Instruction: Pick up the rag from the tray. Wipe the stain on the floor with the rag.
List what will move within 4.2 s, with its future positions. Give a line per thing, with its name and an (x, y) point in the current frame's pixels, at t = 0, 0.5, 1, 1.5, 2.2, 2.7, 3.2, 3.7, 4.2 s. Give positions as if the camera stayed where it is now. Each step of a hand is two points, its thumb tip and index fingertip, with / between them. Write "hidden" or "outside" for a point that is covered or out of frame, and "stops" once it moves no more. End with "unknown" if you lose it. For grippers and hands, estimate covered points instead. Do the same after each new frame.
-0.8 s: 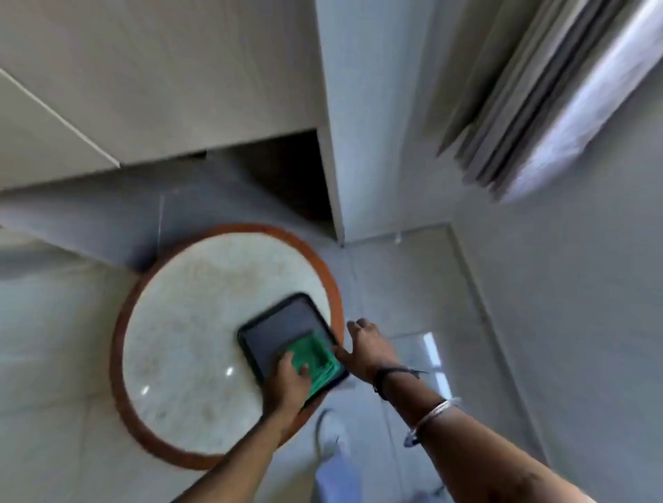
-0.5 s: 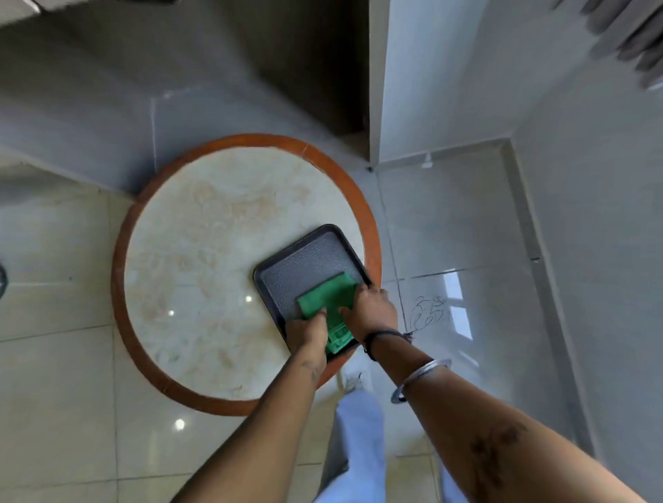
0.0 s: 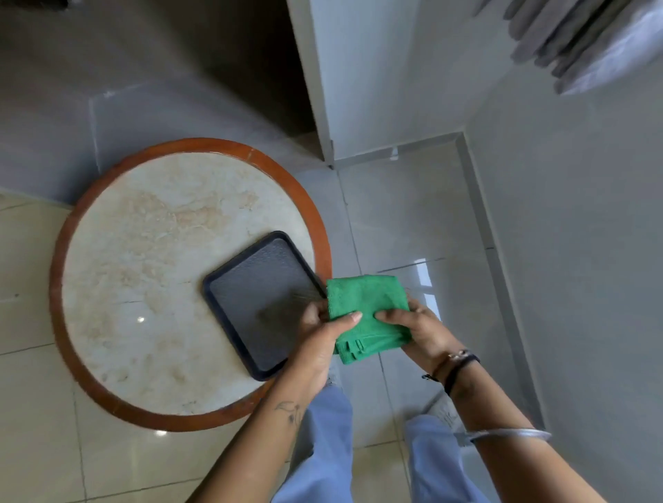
green folded rag: (368, 314) (444, 328) (414, 311) (401, 304) (410, 290) (388, 293) (385, 302) (402, 296) (445, 329)
left hand: (361, 320)/(348, 307) (393, 339)/(377, 317) (374, 336)/(364, 297) (368, 338)/(363, 298) (369, 342)/(363, 297) (362, 339)/(363, 296) (359, 338)/(363, 297) (361, 339)/(363, 296) (424, 345)/(396, 323)
right hand: (376, 321)/(366, 304) (446, 335)/(445, 334) (396, 325)/(410, 311) (391, 328)/(401, 312) (392, 305)/(405, 291) (373, 317)/(382, 301) (377, 320)/(381, 303) (392, 319)/(399, 303) (453, 335)/(451, 328)

